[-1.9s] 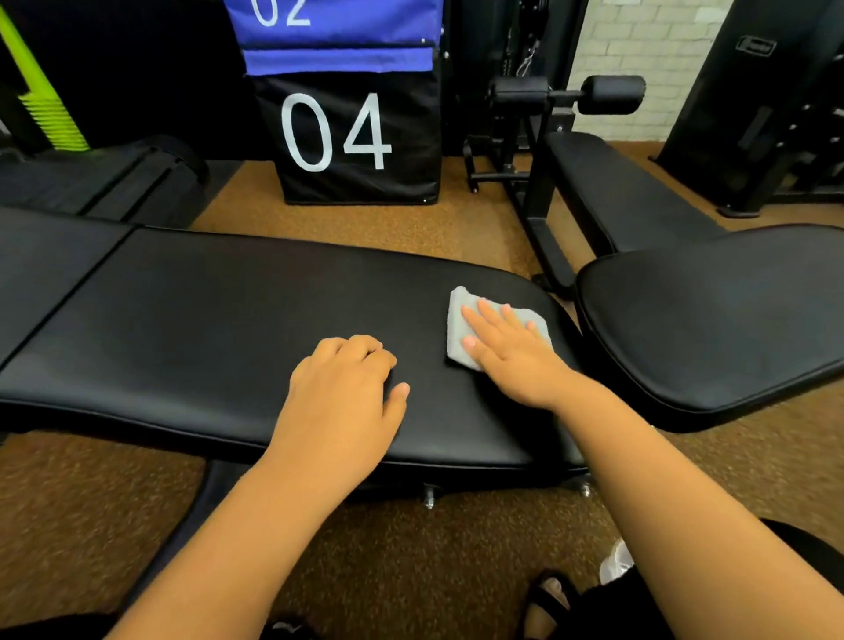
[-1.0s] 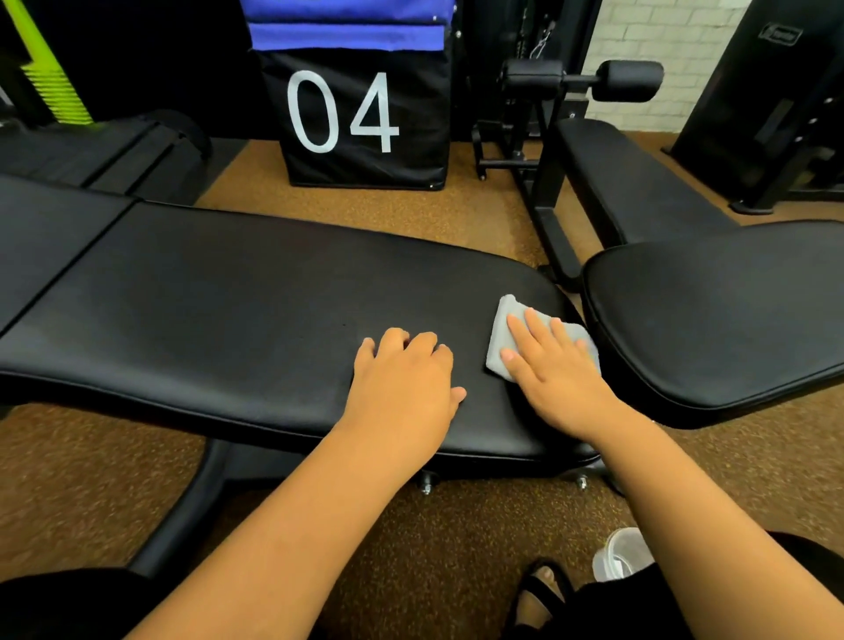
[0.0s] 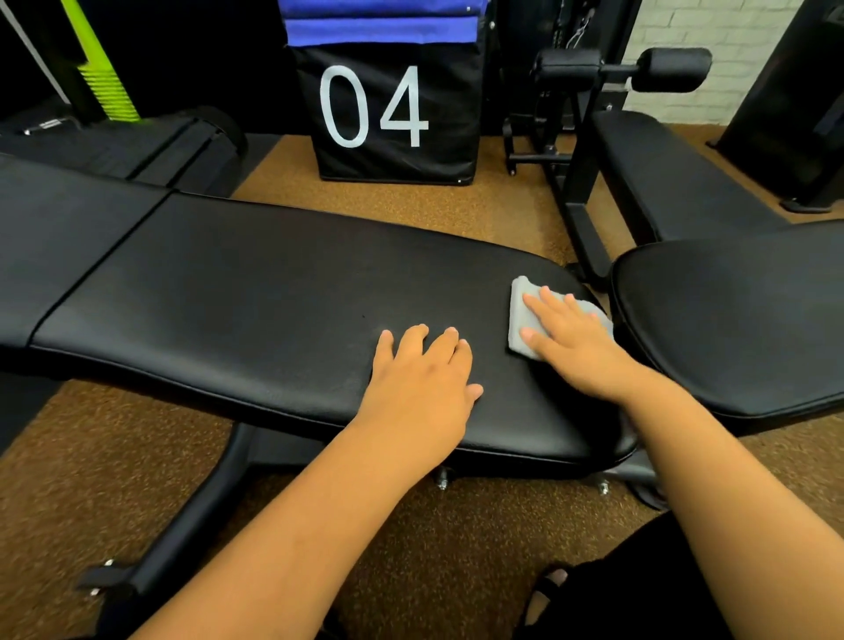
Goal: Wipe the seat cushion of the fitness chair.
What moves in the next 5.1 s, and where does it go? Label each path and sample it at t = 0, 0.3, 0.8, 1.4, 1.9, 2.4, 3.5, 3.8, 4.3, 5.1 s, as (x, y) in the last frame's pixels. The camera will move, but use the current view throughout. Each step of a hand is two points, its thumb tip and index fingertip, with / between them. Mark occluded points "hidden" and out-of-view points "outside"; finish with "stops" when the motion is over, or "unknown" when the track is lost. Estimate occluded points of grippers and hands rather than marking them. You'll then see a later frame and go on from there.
folded gray cleaning cloth: (555, 323) (553, 318) (564, 345) (418, 396) (389, 392) (410, 409) (413, 413) (354, 401) (323, 399) (254, 380)
left hand: (476, 381)/(464, 331) (475, 381)/(463, 331) (469, 384)/(454, 349) (305, 381)/(297, 353) (280, 384)/(288, 368) (246, 375)/(271, 360) (227, 395)/(219, 370) (219, 387)/(222, 371) (10, 318)/(49, 360) (21, 314)/(53, 348)
right hand: (526, 330)/(527, 294) (525, 324)/(529, 294) (535, 347)/(535, 312) (382, 418)/(369, 354) (344, 417)/(342, 351) (379, 445)/(365, 380) (393, 455)/(376, 392) (319, 435)/(310, 369) (318, 438)/(267, 379) (246, 415)/(203, 351)

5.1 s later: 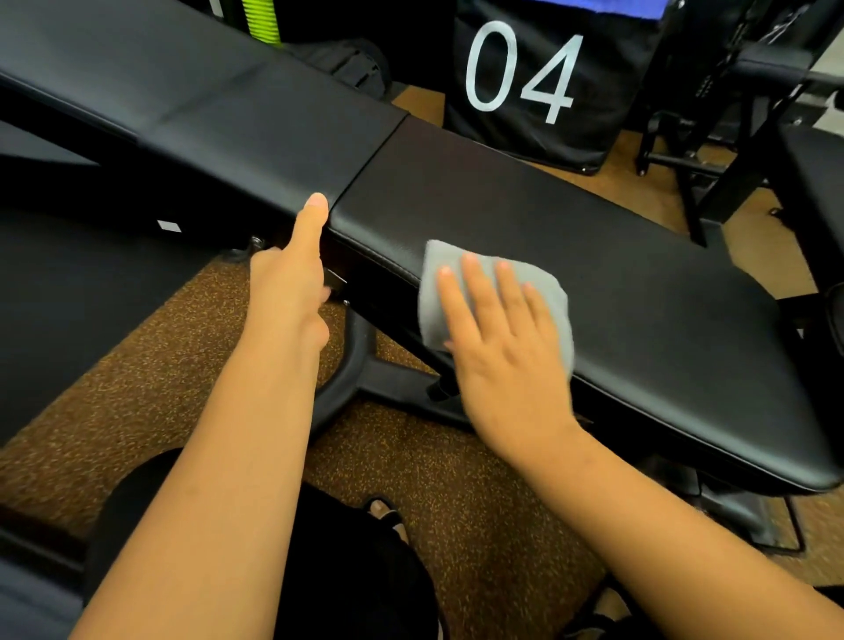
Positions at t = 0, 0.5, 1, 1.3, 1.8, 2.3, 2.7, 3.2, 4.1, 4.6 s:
folded gray cleaning cloth: (494, 307) (557, 342) (459, 286) (538, 330) (439, 273) (410, 254) (524, 325) (425, 269) (482, 309) (540, 340)
left hand: (320, 194)/(300, 233) (319, 197)/(310, 232) (321, 200)/(320, 232) (318, 198)/(312, 239) (317, 189)/(308, 224) (317, 197)/(321, 229) (317, 191)/(303, 232) (319, 193)/(317, 229) (324, 189)/(304, 227) (323, 190)/(309, 236)
right hand: (473, 338)/(458, 269) (525, 384)/(519, 313) (442, 320)/(418, 250) (500, 364)/(499, 294) (419, 305)/(407, 229) (383, 277)/(381, 200) (496, 367)/(491, 285) (408, 290)/(395, 219) (464, 344)/(442, 267) (502, 369)/(505, 292)

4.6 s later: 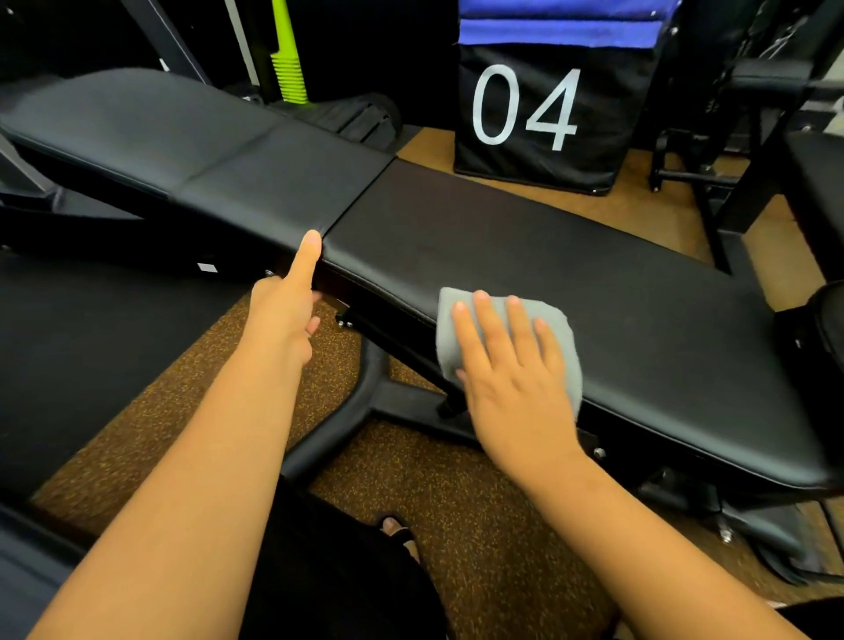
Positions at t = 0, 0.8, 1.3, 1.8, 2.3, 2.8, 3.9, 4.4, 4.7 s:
folded gray cleaning cloth: (508, 346) (577, 354) (577, 314) (590, 326) (585, 292) (594, 259) (583, 277) (586, 304) (589, 246)
left hand: (312, 227)/(309, 266) (450, 273)/(428, 231) (509, 301)/(491, 276) (513, 313)/(492, 292) (509, 313)/(489, 291) stops
right hand: (477, 374)/(472, 304) (532, 350)/(537, 305) (544, 305)/(545, 267) (554, 320)/(557, 279) (564, 285)/(568, 245) (553, 252)/(581, 216) (552, 275)/(555, 239) (548, 308)/(549, 262) (559, 241)/(565, 212)

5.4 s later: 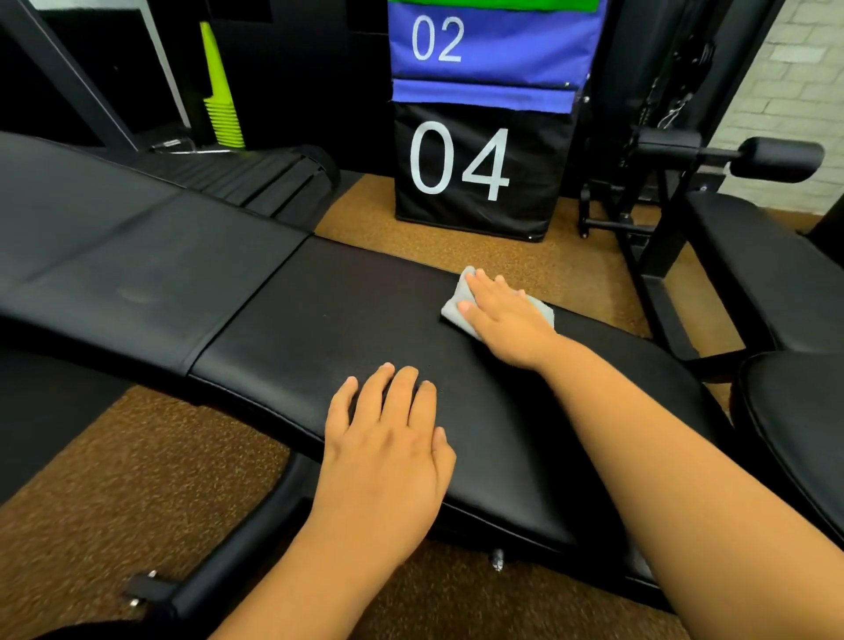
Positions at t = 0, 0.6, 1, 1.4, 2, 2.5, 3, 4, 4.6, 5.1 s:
folded gray cleaning cloth: (496, 310) (493, 342) (453, 274) (449, 274) (446, 280) (451, 294) (416, 286) (416, 356) (427, 360) (368, 424)
left hand: (431, 431)/(416, 396) (433, 431)/(417, 396) (430, 433)/(415, 393) (431, 434)/(416, 394) (432, 433)/(418, 395) (425, 422)/(421, 401) (244, 271)/(237, 246) (240, 271)/(236, 243) (326, 368)/(318, 342) (317, 318)/(324, 307)
right hand: (464, 304)/(470, 274) (461, 344)/(460, 301) (448, 259)/(455, 268) (442, 260)/(448, 284) (414, 266)/(418, 265) (419, 293)/(417, 264) (381, 287)/(379, 255) (378, 367)/(370, 316) (391, 371)/(384, 319) (318, 423)/(307, 353)

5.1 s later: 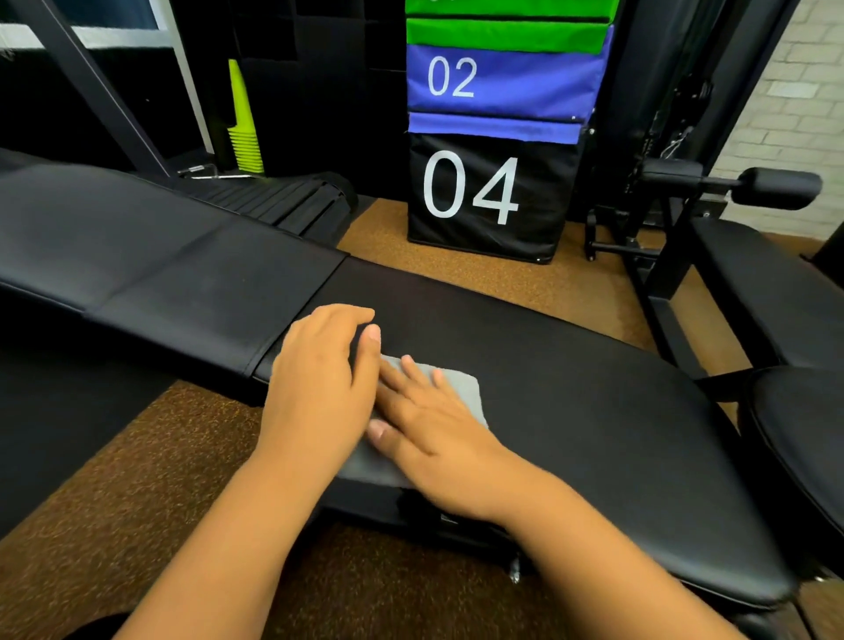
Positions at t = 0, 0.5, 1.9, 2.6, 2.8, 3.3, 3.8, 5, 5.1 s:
folded gray cleaning cloth: (411, 420) (388, 357) (400, 429) (356, 401) (328, 374) (340, 365) (340, 374) (330, 377) (332, 379)
left hand: (369, 326)/(371, 317) (426, 352)/(415, 317) (431, 444)/(433, 400) (381, 393)/(387, 369) (350, 363)/(358, 345) (367, 352)/(372, 335) (363, 359)/(367, 338) (358, 364)/(361, 337) (362, 369)/(365, 340)
right hand: (369, 418)/(357, 357) (487, 401)/(489, 371) (497, 405)/(493, 374) (454, 378)/(440, 346) (453, 388)/(437, 367) (448, 387)/(433, 370) (447, 388)/(435, 378) (445, 390)/(435, 370) (443, 390)/(435, 371)

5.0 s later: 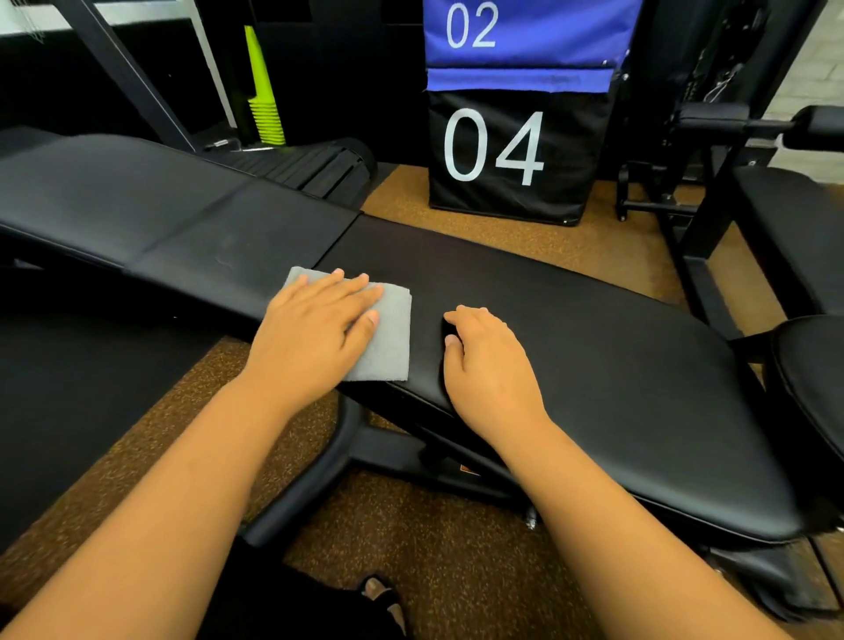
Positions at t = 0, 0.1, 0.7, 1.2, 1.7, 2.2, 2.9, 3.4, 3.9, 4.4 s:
folded gray cleaning cloth: (346, 325) (347, 327) (360, 318) (341, 311) (350, 314) (370, 349) (384, 323) (388, 300) (370, 292) (395, 258)
left hand: (370, 312)/(375, 289) (374, 316)/(378, 291) (388, 308)/(388, 283) (368, 297)/(369, 277) (377, 300)/(380, 277) (400, 340)/(400, 307) (334, 314)/(343, 306) (276, 320)/(273, 305) (267, 305)/(272, 307) (268, 303)/(277, 299)
right hand: (454, 337)/(446, 320) (453, 336)/(446, 320) (449, 337)/(444, 319) (448, 336)/(445, 316) (447, 336)/(443, 320) (464, 334)/(450, 316) (395, 310)/(387, 280) (347, 308)/(348, 269) (331, 300)/(330, 261) (357, 258)/(360, 232)

